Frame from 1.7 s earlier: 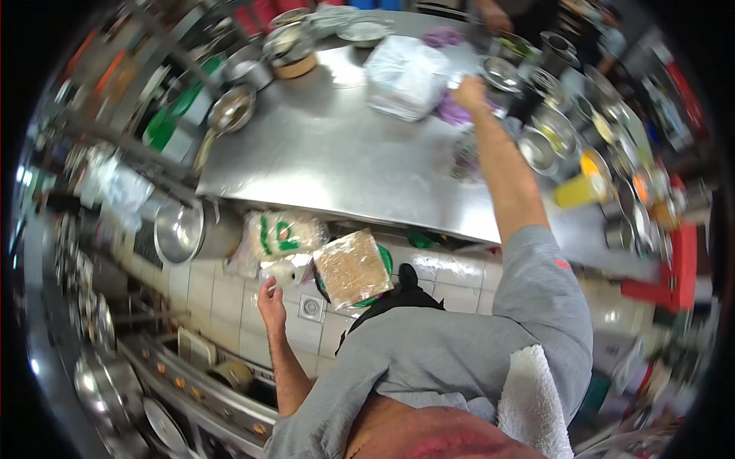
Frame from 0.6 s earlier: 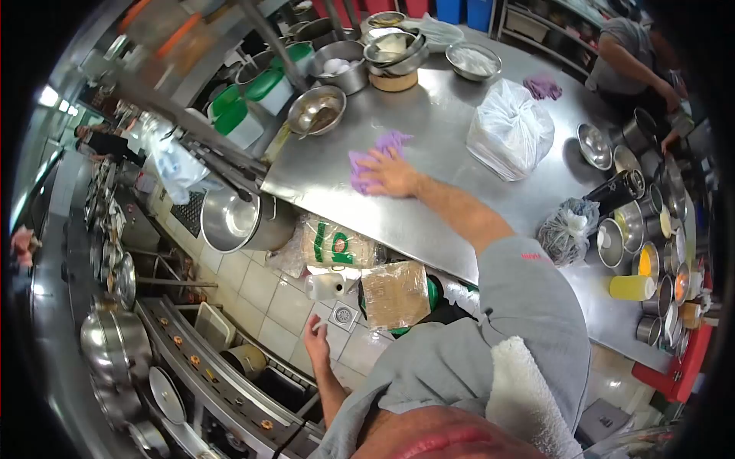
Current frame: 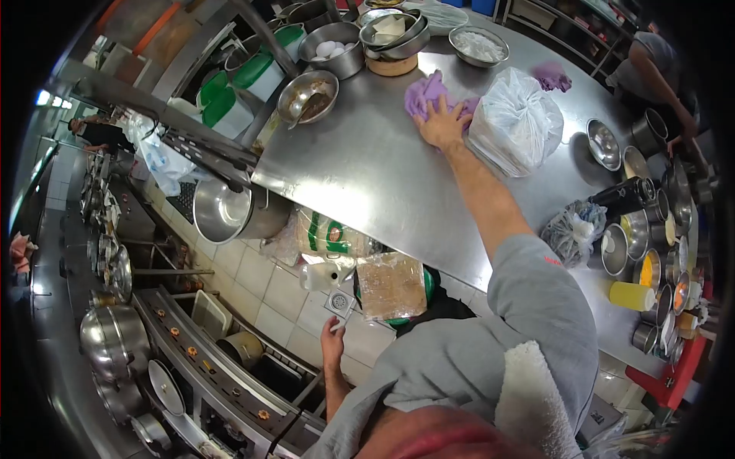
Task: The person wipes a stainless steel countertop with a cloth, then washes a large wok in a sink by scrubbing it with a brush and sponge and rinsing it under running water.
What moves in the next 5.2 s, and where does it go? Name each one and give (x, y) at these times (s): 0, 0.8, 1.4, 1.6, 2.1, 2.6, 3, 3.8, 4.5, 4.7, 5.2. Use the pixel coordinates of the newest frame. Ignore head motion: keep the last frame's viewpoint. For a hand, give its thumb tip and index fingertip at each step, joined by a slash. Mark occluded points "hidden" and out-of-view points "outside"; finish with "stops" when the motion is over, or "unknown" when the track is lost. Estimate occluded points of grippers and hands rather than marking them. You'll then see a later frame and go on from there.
purple cleaning cloth: (432, 99) (407, 220) (582, 154) (576, 162) (443, 122) (354, 150) (439, 265) (633, 364) (623, 407) (596, 453) outside
left hand: (343, 328)/(335, 317) (351, 307)/(345, 292) (366, 270)/(360, 255) (361, 268)/(355, 253) (333, 301)/(326, 290) (349, 295)/(341, 281) (391, 319)/(390, 303) (570, 372)/(576, 361) (623, 389)/(625, 385) (622, 400)/(624, 398) (611, 446)/(613, 445)
right hand: (421, 117)/(436, 98) (409, 250)/(407, 228) (559, 132)/(561, 123) (550, 148)/(558, 139) (423, 132)/(427, 116) (363, 165)/(361, 151) (444, 290)/(436, 277) (629, 369)/(636, 363) (624, 412)/(624, 411) (600, 458)/(598, 456) outside

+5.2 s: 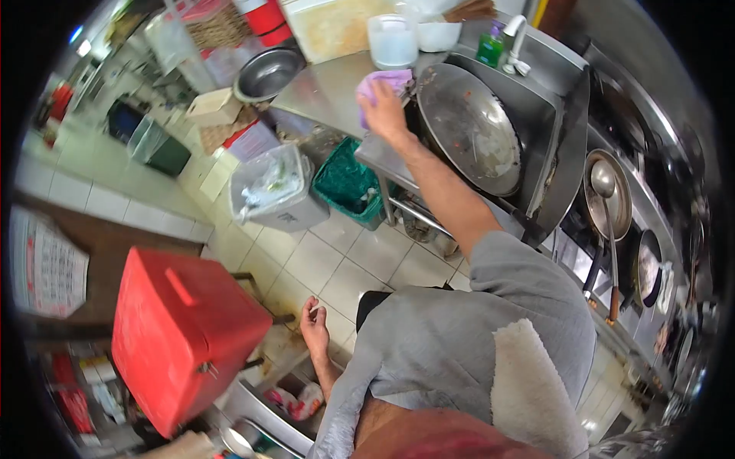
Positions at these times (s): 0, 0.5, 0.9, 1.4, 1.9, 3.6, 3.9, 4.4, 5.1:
purple cleaning cloth: (380, 90) (347, 70) (345, 17) (383, 41) (383, 36) outside (462, 78) (482, 80) (502, 83)
left hand: (322, 309)/(312, 298) (262, 209)/(259, 201) (297, 93)/(296, 83) (356, 101)/(352, 88) (360, 109)/(353, 98) outside/(466, 4) (473, 68)/(487, 76) (493, 72)/(491, 68) (509, 71)/(509, 67)
right hand: (359, 98)/(371, 81) (324, 75)/(330, 67) (345, 5)/(350, 3) (386, 44)/(382, 46) (385, 48)/(381, 45) outside (476, 63)/(479, 71) (524, 61)/(524, 70) (516, 70)/(528, 68)

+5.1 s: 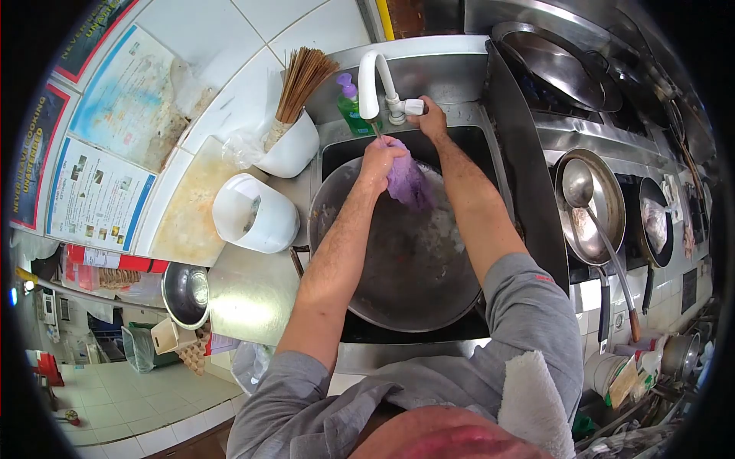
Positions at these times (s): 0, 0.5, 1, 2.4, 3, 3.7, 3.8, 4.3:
purple cleaning cloth: (404, 178) (402, 173) (391, 190) (393, 175) (403, 173) (403, 174) (404, 157) (401, 173)
left hand: (403, 151)/(399, 144) (405, 143)/(402, 139) (371, 160)/(399, 159) (394, 176)/(389, 167) (381, 154)/(386, 153) (407, 183)/(401, 168) (407, 181)/(402, 169) (396, 166)/(395, 158)
right hand: (407, 118)/(418, 100) (411, 150)/(425, 143) (390, 161)/(395, 154) (383, 196)/(393, 181) (412, 174)/(423, 164) (393, 130)/(391, 128) (410, 114)/(409, 111) (413, 161)/(400, 155)

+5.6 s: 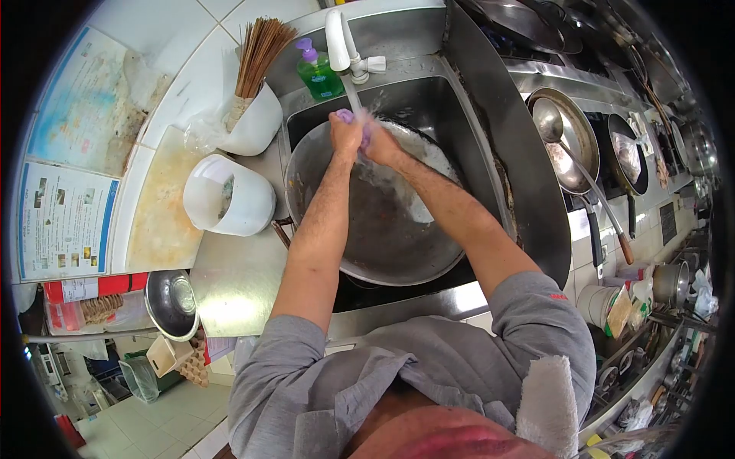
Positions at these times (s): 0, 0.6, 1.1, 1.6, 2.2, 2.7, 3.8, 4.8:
purple cleaning cloth: (357, 126) (377, 133) (384, 110) (370, 134) (287, 143) (341, 130) (361, 124) (377, 131)
left hand: (361, 119)/(351, 113) (352, 118)/(349, 116) (348, 102)/(371, 98) (367, 107)/(365, 106) (293, 122)/(282, 119) (340, 105)/(335, 106) (364, 105)/(360, 98) (382, 119)/(378, 118)
right hand: (356, 147)/(353, 119) (389, 102)/(382, 104) (402, 71)/(391, 74) (377, 110)/(364, 113) (288, 157)/(288, 157) (384, 160)/(380, 163) (378, 120)/(376, 116) (388, 112)/(377, 125)

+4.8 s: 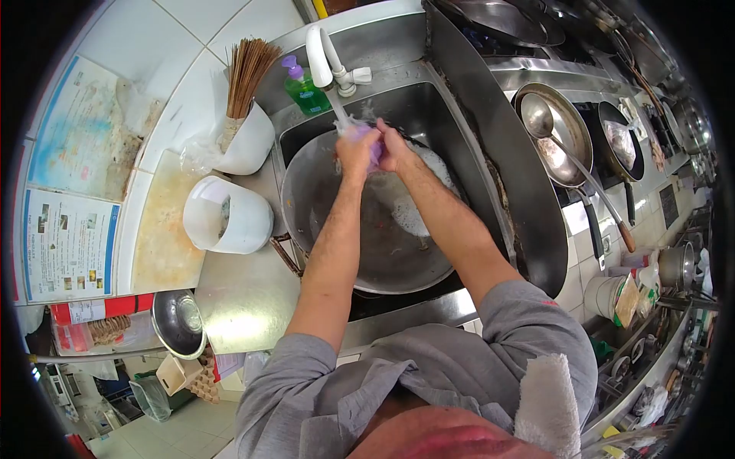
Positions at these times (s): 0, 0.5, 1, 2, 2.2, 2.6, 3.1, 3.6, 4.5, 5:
purple cleaning cloth: (366, 142) (358, 143) (360, 139) (359, 131) (366, 136) (325, 146) (367, 146) (365, 153) (355, 229) (363, 220)
left hand: (370, 130)/(366, 129) (363, 126)/(359, 118) (365, 138)/(360, 137) (352, 103)/(349, 97) (364, 103)/(368, 98) (334, 139)/(353, 134) (371, 129)/(359, 126) (365, 133)/(360, 127) (361, 223)/(355, 221) (361, 246)/(352, 240)
right hand: (376, 123)/(367, 136) (365, 117)/(351, 125) (349, 166)/(347, 160) (393, 134)/(396, 135) (385, 139)/(370, 141) (346, 115)/(342, 113) (369, 125)/(357, 129) (356, 73)/(361, 67) (348, 261)/(341, 249) (338, 274)/(346, 252)

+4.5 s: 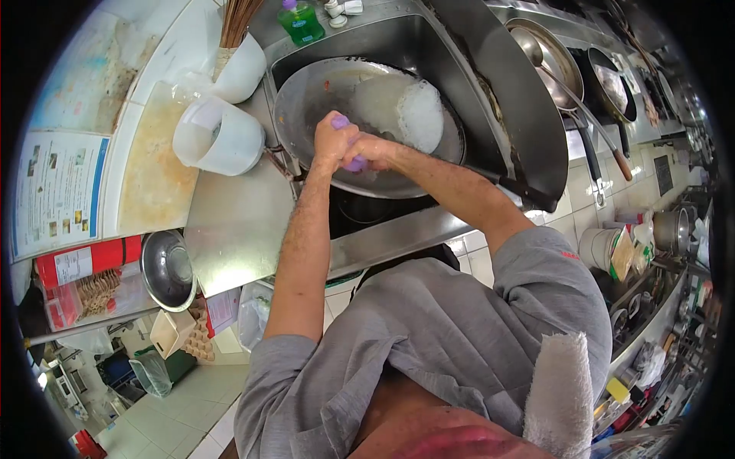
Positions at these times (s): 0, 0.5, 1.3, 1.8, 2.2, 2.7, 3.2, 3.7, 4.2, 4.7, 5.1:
purple cleaning cloth: (348, 145) (357, 127) (211, 214) stops
bamboo wok brush: (234, 30) (234, 30) (234, 30) (226, 4) (250, 32) (399, 131) (382, 167) (355, 152) (391, 134) (436, 151) (403, 122)
thin bamboo stick: hidden hidden hidden hidden hidden hidden (425, 78) (425, 78) (425, 78) (427, 74) (378, 50)
left hand: (355, 127)/(350, 126) (357, 140)/(347, 136) (227, 68)/(204, 57) (240, 7)/(213, 10) (283, 27)/(267, 37) (280, 142)/(269, 154) (275, 143)/(273, 155) (276, 143)/(275, 153) (379, 82)/(371, 75) (442, 91)/(437, 88) (384, 71)/(379, 66)
right hand: (344, 163)/(336, 154) (334, 174)/(341, 153) (376, 140)/(378, 133) (398, 123)/(397, 115) (294, 105)/(302, 43) (381, 141)/(396, 119) (419, 180)/(386, 154) (395, 173)/(375, 142) (403, 154)/(396, 124) (449, 163)/(439, 140) (421, 141)/(411, 117)

